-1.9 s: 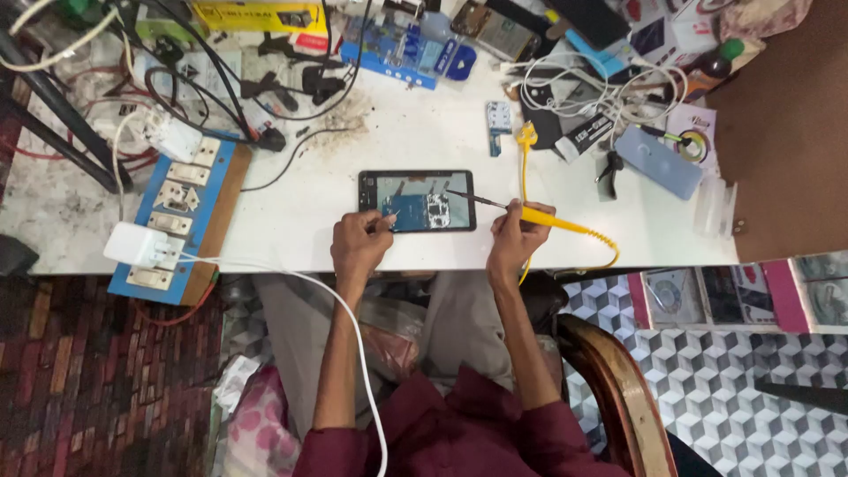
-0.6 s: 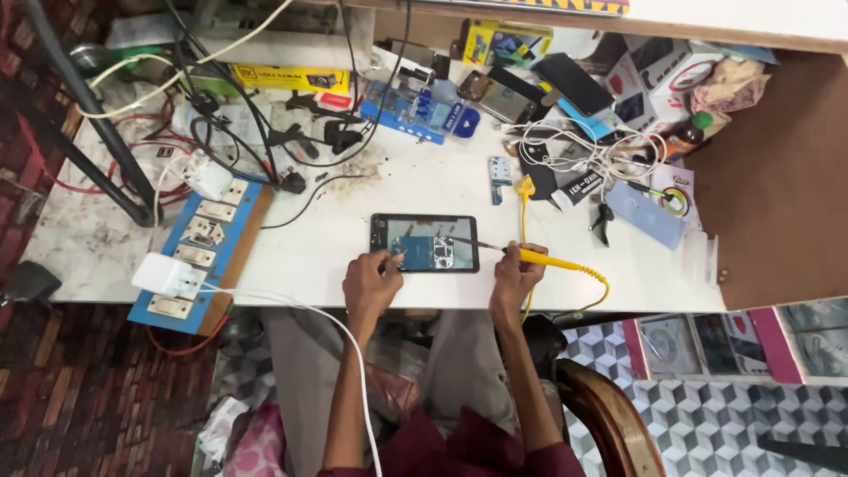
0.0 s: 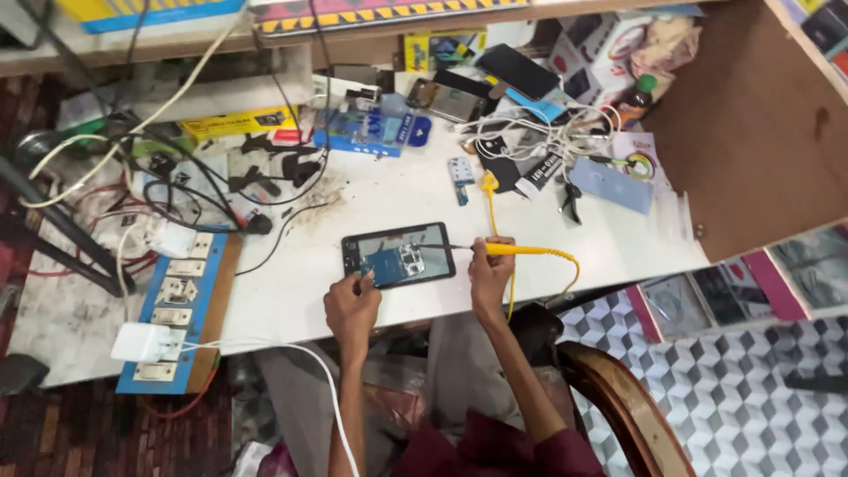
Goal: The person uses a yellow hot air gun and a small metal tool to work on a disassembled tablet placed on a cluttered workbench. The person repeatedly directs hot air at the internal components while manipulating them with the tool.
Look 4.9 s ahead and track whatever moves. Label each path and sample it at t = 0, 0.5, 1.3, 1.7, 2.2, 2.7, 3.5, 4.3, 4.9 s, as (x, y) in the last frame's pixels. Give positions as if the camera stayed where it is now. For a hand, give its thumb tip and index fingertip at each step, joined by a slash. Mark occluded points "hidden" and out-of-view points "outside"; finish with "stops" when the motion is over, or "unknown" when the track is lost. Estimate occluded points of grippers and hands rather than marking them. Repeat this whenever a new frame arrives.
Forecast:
right hand: (478, 239)/(487, 242) (481, 240)/(489, 241) (466, 243)/(479, 244) (465, 244)/(478, 244) (468, 244)/(481, 244) (465, 243)/(480, 244) stops

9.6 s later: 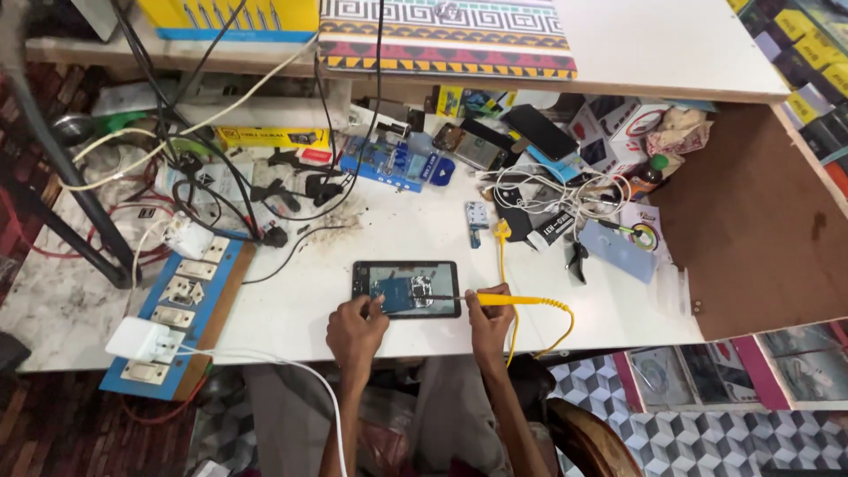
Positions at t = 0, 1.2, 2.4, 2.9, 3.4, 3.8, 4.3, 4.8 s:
yellow soldering iron: (493, 299) (500, 297) (502, 298) (505, 296) (504, 301) (513, 301) (514, 298) (525, 306)
right hand: (469, 292)/(479, 297) (477, 287)/(487, 292) (481, 286)/(491, 290) (483, 283)/(492, 288) (480, 288)/(491, 292) (494, 288)/(502, 286) (497, 286)/(493, 292) (512, 289)/(507, 296)

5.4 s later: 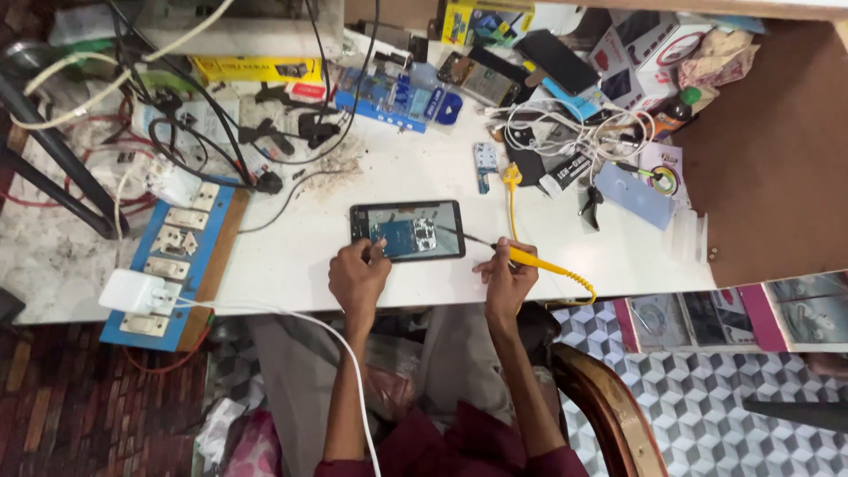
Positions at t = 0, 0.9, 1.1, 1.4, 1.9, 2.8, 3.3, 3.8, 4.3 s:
yellow soldering iron: (523, 257) (517, 255) (516, 255) (512, 254) (511, 249) (517, 248) (518, 241) (509, 242) (509, 242)
right hand: (504, 240)/(503, 244) (496, 240)/(498, 246) (494, 239)/(496, 245) (490, 241)/(493, 244) (487, 235)/(492, 238) (496, 234)/(501, 241) (502, 224)/(500, 230) (484, 230)/(489, 235) (486, 228)/(492, 234)

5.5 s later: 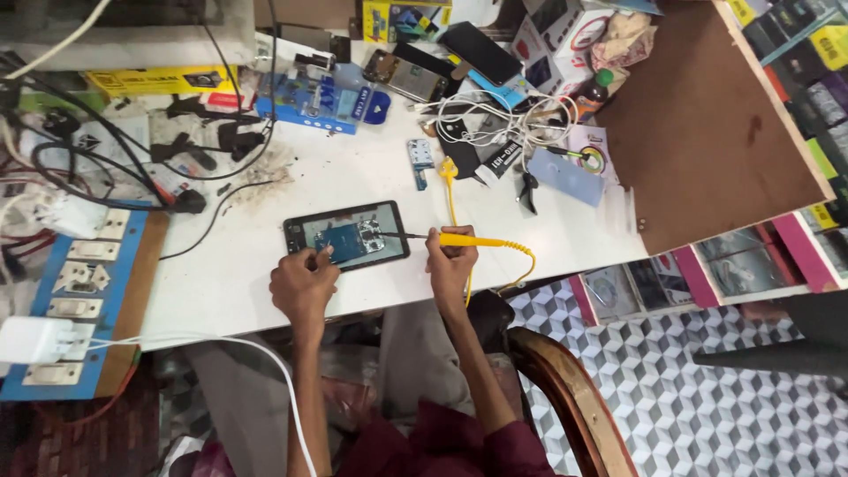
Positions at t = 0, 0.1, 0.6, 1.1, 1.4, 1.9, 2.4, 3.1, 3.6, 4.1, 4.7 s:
right hand: (431, 232)/(443, 232) (429, 232)/(442, 234) (429, 237)/(442, 241) (431, 236)/(444, 239) (430, 240)/(444, 244) (432, 237)/(444, 243) (438, 233)/(444, 239) (452, 225)/(451, 233) (443, 225)/(451, 227) (429, 229)/(440, 231) (427, 232)/(438, 236)

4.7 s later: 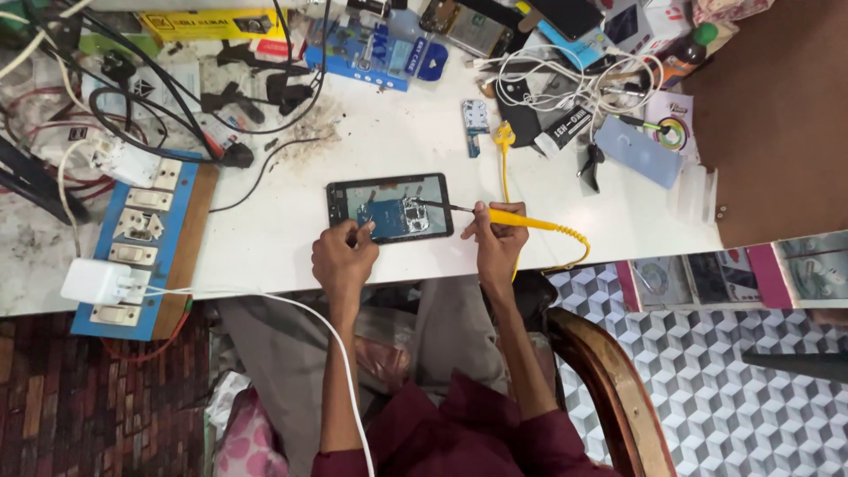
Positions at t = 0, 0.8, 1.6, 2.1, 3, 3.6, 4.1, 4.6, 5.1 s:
yellow soldering iron: (506, 217) (501, 217) (501, 217) (501, 216) (509, 217) (506, 218) (514, 220) (518, 213) (523, 216)
right hand: (479, 204)/(490, 208) (474, 206)/(486, 209) (474, 205)/(487, 209) (473, 206)/(487, 208) (484, 203)/(493, 209) (477, 205)/(491, 209) (486, 206)/(497, 209) (498, 204)/(498, 197) (503, 202)/(502, 206)

